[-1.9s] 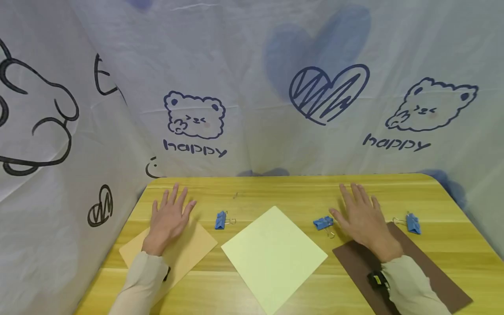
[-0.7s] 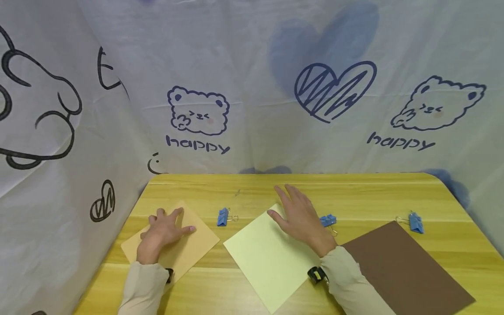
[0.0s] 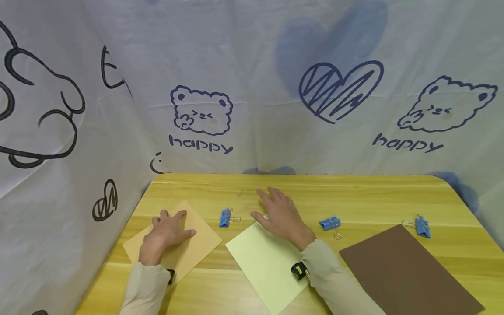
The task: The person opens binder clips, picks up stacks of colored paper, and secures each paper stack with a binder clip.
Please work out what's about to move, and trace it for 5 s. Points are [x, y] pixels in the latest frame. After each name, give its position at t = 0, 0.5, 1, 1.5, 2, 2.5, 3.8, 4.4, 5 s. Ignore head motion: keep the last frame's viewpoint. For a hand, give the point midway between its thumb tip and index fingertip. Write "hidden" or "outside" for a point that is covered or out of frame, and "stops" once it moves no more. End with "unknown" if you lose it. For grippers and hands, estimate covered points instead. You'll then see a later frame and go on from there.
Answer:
blue binder clip: [226, 218] [226, 218] [226, 218] [225, 218] [226, 213] [232, 216] [275, 223] [315, 221] [347, 207]
left hand: [192, 218] [191, 218] [193, 218] [192, 218] [192, 218] [191, 218] [191, 218] [185, 218] [181, 217]
right hand: [253, 199] [233, 200] [229, 200] [228, 210] [228, 207] [232, 209] [268, 213] [308, 211] [344, 201]

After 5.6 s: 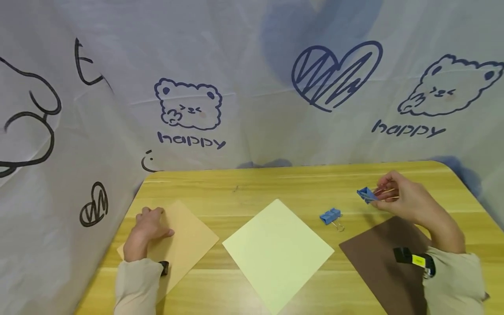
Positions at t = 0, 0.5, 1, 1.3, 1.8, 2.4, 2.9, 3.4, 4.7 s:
orange paper stack: [168, 245] [169, 248] [169, 247] [169, 246] [168, 245] [167, 240] [186, 210] [188, 195] [206, 189]
blue binder clip: [366, 194] [374, 195] [375, 196] [378, 196] stops
left hand: [171, 216] [172, 217] [172, 218] [173, 216] [169, 216] [163, 213] [170, 197] [168, 188] [192, 191]
right hand: [366, 194] [370, 194] [372, 195] stops

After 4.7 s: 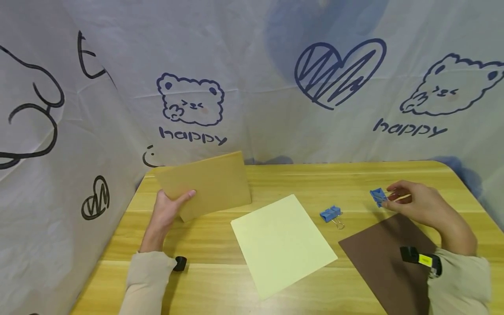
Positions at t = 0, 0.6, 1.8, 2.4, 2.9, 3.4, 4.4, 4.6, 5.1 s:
orange paper stack: [207, 186] [209, 187] [215, 186] [210, 184] [215, 188] [226, 193] [244, 200] [246, 200] [250, 201]
blue binder clip: [379, 197] [377, 198] [358, 166] [351, 170] [340, 176] [331, 183] [319, 193] stops
left hand: [193, 187] [195, 191] [201, 192] [196, 190] [201, 190] [210, 193] [226, 198] [227, 197] [232, 199]
right hand: [375, 195] [374, 196] [353, 170] [347, 175] [336, 180] [327, 188] [318, 198] stops

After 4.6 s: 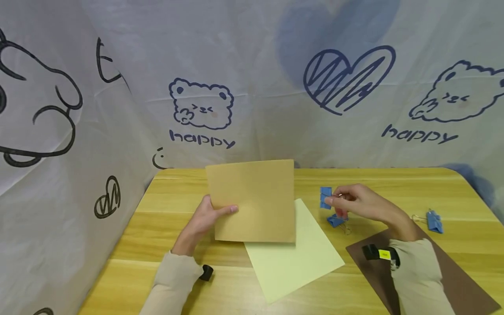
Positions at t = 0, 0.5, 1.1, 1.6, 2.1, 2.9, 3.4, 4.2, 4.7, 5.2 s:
orange paper stack: [253, 202] [257, 204] [263, 207] [265, 208] [267, 208] [270, 209] [272, 208] [276, 223] [271, 230] [260, 245]
blue binder clip: [326, 198] [323, 199] [317, 202] [314, 203] [312, 204] [309, 204] [309, 204] [312, 212] [303, 212] [285, 216]
left hand: [235, 199] [239, 201] [244, 204] [245, 205] [247, 205] [250, 206] [251, 206] [247, 206] [238, 212] [242, 222]
right hand: [325, 203] [323, 205] [317, 208] [314, 207] [312, 207] [309, 208] [310, 208] [311, 212] [300, 207] [283, 213]

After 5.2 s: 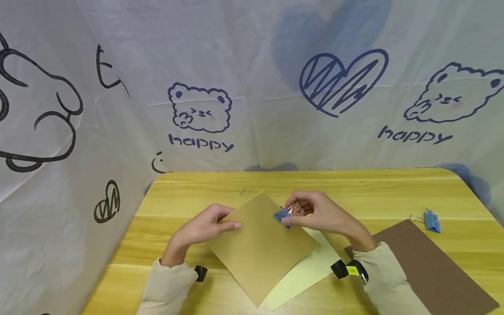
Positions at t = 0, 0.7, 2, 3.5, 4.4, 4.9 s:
orange paper stack: [259, 246] [245, 239] [197, 229] [195, 235] stops
blue binder clip: [283, 217] [269, 207] [207, 198] [201, 204] stops
left hand: [241, 223] [229, 215] [183, 211] [179, 220] [228, 216] [242, 220]
right hand: [282, 214] [284, 202] [318, 203] [332, 213] [335, 218] [334, 221]

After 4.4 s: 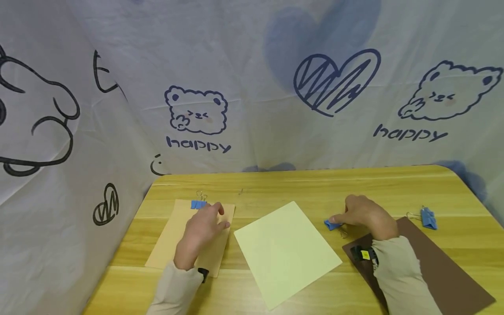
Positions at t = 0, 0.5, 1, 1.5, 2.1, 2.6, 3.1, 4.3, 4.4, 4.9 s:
blue binder clip: [333, 224] [334, 226] [338, 229] [338, 227] [341, 227] [341, 219] stops
left hand: [226, 217] [240, 220] [244, 220] [245, 221] [246, 222] [253, 220] [262, 224] [264, 228] [265, 227] [260, 226]

